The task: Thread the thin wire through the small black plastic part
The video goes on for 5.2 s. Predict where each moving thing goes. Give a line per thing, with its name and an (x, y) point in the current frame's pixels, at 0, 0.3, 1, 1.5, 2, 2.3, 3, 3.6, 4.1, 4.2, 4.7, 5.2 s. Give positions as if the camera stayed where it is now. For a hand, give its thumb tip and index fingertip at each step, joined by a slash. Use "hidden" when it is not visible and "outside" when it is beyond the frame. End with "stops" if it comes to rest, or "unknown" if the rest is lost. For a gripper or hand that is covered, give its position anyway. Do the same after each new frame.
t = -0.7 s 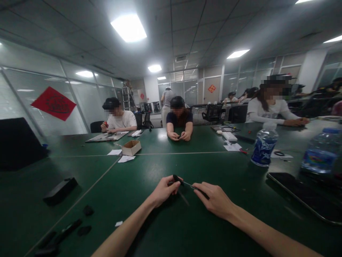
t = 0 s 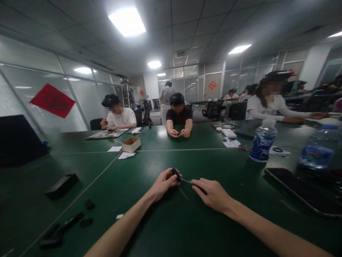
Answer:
thin metal tool with black handle: (194, 185) (194, 186) (195, 183) (194, 187) (195, 187) (195, 188) (195, 190) (194, 188) (204, 177) (200, 179) (198, 184) (196, 187)
right hand: (194, 187)/(189, 184) (194, 188)/(189, 185) (195, 186)/(190, 182) (194, 189)/(190, 188) (195, 189)/(191, 188) (196, 190)/(191, 189) (194, 191)/(190, 193) (192, 190)/(188, 191) (201, 177)/(197, 178) (199, 181)/(195, 182) (197, 187)/(192, 184) (196, 189)/(191, 187)

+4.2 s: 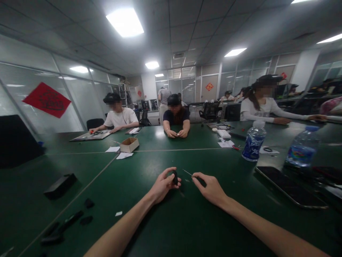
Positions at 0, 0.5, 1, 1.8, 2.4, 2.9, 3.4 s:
thin metal tool with black handle: (196, 177) (193, 182) (192, 184) (192, 187) (193, 188) (191, 186) (228, 156)
left hand: (175, 173)/(176, 169) (177, 177)/(179, 174) (176, 174)/(178, 172) (178, 177)/(179, 174) (181, 182)/(181, 180) (179, 176)/(179, 178) (178, 176)/(178, 174)
right hand: (194, 179)/(191, 180) (192, 184)/(188, 182) (191, 186)/(187, 185) (192, 188)/(188, 189) (191, 190)/(188, 193) (191, 181)/(188, 185) (224, 154)/(222, 156)

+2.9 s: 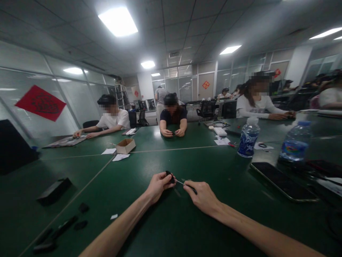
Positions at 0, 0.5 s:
thin metal tool with black handle: (186, 186) (222, 154)
right hand: (186, 180)/(183, 184) (218, 152)/(217, 154)

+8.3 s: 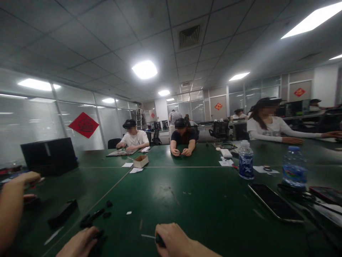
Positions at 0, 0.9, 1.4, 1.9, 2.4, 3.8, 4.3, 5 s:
thin metal tool with black handle: (157, 238) (185, 192) (187, 195) stops
right hand: (159, 246)/(158, 240) (184, 193)/(183, 192) (186, 195)/(184, 196) stops

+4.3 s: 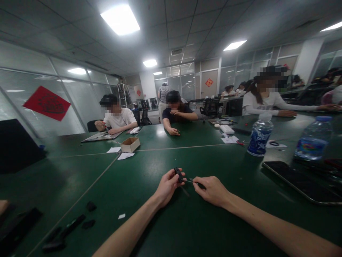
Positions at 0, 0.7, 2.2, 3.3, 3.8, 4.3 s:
right hand: (194, 183)/(193, 187) (194, 182)/(193, 184) (194, 181)/(192, 183) (193, 179)/(191, 180) (193, 179)/(191, 180) (192, 184)/(191, 186)

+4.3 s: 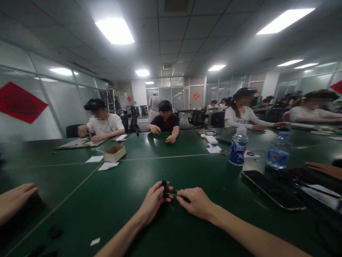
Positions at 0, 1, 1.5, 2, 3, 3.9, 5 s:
right hand: (178, 198)/(177, 200) (180, 198)/(179, 202) (180, 196)/(179, 199) (181, 193)/(180, 197) (181, 191)/(180, 194) (180, 196)/(179, 199) (180, 195)/(179, 197)

